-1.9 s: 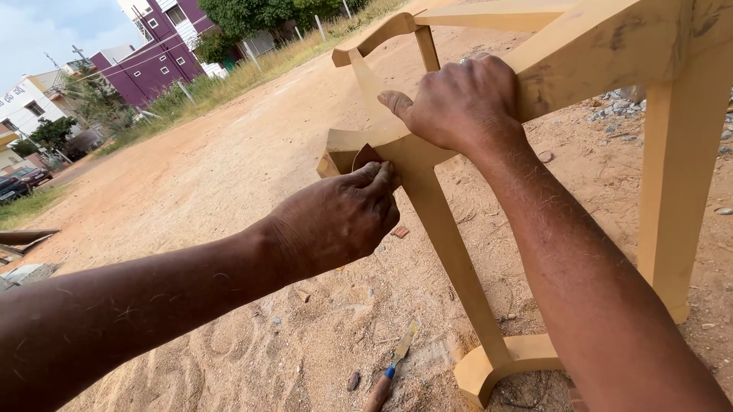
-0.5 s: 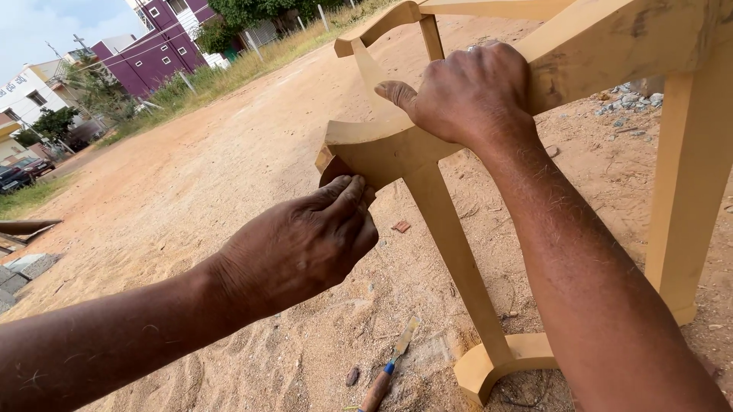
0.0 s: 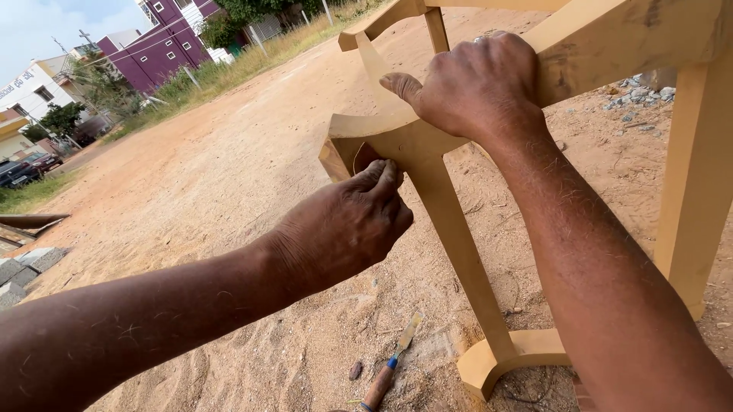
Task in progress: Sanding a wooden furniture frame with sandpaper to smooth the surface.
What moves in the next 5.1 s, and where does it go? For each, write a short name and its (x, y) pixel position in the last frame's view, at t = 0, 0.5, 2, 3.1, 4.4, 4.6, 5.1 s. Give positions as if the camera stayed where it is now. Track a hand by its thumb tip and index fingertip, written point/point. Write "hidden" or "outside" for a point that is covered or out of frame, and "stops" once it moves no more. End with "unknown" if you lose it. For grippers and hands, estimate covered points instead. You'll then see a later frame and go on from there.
folded reddish-brown sandpaper: (368, 158) (359, 162) (368, 125) (342, 130) (370, 130) (344, 141) (344, 145)
left hand: (357, 225)/(383, 196) (353, 227)/(378, 195) (370, 194)/(382, 158) (350, 194)/(366, 159) (385, 198)/(391, 160) (360, 209)/(370, 171) (373, 213)/(376, 170)

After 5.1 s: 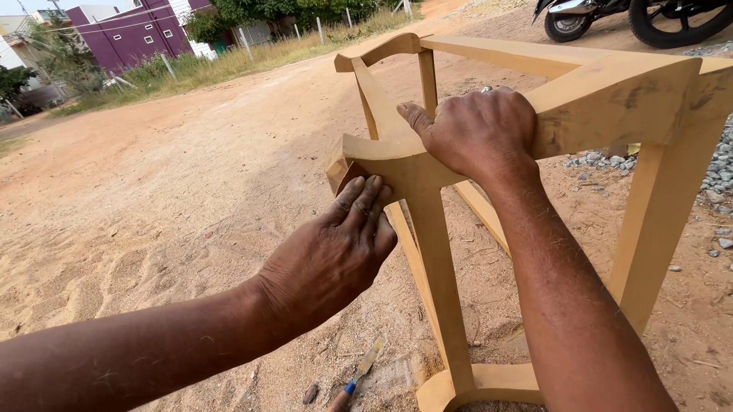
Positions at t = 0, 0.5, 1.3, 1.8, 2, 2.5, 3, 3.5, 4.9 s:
folded reddish-brown sandpaper: (355, 175) (374, 175) (355, 177) (367, 179) (350, 179) (345, 170) (359, 159) (313, 257) hidden
left hand: (374, 244)/(382, 203) (389, 243)/(391, 205) (365, 250)/(371, 212) (373, 248)/(384, 212) (354, 250)/(365, 213) (358, 242)/(368, 206) (372, 230)/(375, 197) (341, 304)/(346, 278) (415, 232)/(396, 147)

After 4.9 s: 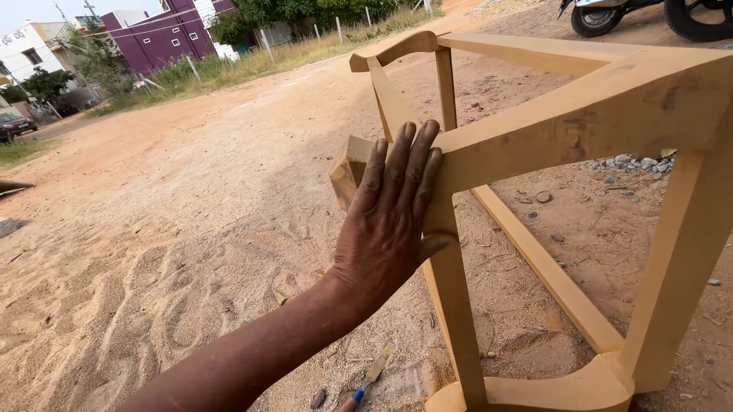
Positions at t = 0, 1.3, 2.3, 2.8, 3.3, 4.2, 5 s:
folded reddish-brown sandpaper: hidden (627, 330) (463, 228) (439, 234) (367, 215) (378, 173) (372, 178)
left hand: (451, 250)/(434, 153) (392, 153)/(339, 165) (465, 135)/(450, 113) (463, 137)/(454, 117) (455, 127)/(441, 111) (441, 113)/(437, 99) (435, 110)/(433, 88)

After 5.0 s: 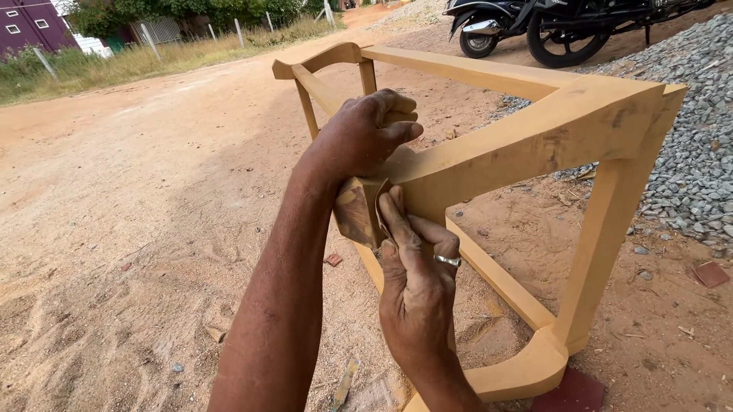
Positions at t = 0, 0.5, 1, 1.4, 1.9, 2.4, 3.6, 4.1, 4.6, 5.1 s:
folded reddish-brown sandpaper: (384, 204) (391, 204) (384, 219) (376, 241) (405, 203) (376, 236) (380, 206) (391, 203) (382, 213) (410, 197)
left hand: (418, 129)/(408, 108) (416, 131)/(407, 107) (418, 134)/(406, 108) (418, 134)/(407, 107) (420, 139)/(409, 108) (423, 139)/(410, 103) (417, 141)/(403, 103) stops
right hand: (384, 250)/(389, 208) (388, 242)/(395, 201) (377, 262)/(390, 219) (379, 268)/(389, 224) (401, 242)/(407, 201) (386, 265)/(394, 218) (378, 256)/(386, 206) (403, 239)/(393, 196) (398, 257)/(388, 207) (426, 232)/(403, 189)

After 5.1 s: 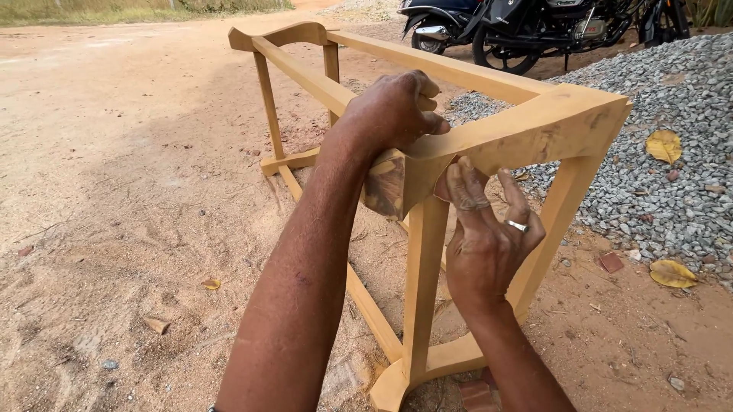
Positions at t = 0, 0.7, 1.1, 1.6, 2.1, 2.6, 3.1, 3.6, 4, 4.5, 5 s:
folded reddish-brown sandpaper: (448, 181) (430, 190) (414, 203) (446, 181) (412, 201) (404, 201) (425, 168) (402, 194) (405, 194) (418, 167) (406, 202)
right hand: (457, 216)/(446, 173) (451, 219)/(430, 185) (445, 219)/(426, 187) (446, 218)/(441, 172) (430, 232)/(425, 189) (406, 243)/(412, 194) (420, 208)/(422, 160) (402, 226)/(410, 180) (404, 226)/(412, 180) (414, 211)/(421, 163) (404, 234)/(415, 190)

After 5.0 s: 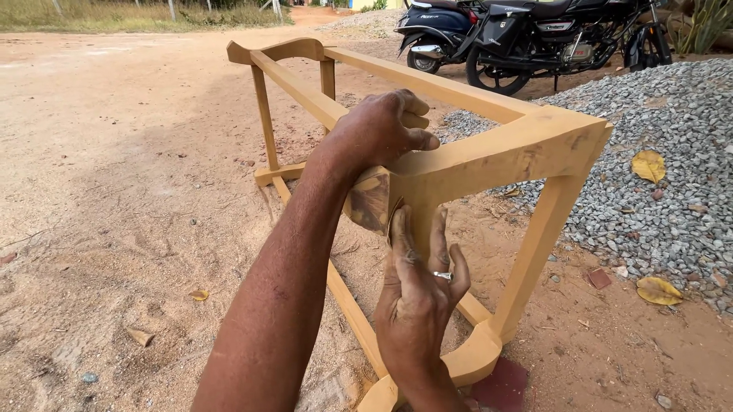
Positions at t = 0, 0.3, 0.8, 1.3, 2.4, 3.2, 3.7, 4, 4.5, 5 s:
folded reddish-brown sandpaper: (395, 221) (389, 225) (404, 186) (385, 229) (379, 229) (394, 172) (392, 200) (397, 168) (387, 215) (398, 163)
left hand: (435, 143)/(416, 110) (436, 145)/(417, 111) (437, 142)/(419, 113) (431, 134)/(415, 110) (418, 110)/(407, 100) (415, 107)/(406, 97) stops
right hand: (393, 253)/(404, 210) (387, 254)/(402, 209) (382, 252)/(415, 185) (379, 295)/(403, 210) (371, 306)/(397, 209) (374, 261)/(410, 173) (371, 272)/(403, 196) (372, 262)/(406, 173) (366, 279)/(403, 201) (374, 246)/(412, 167)

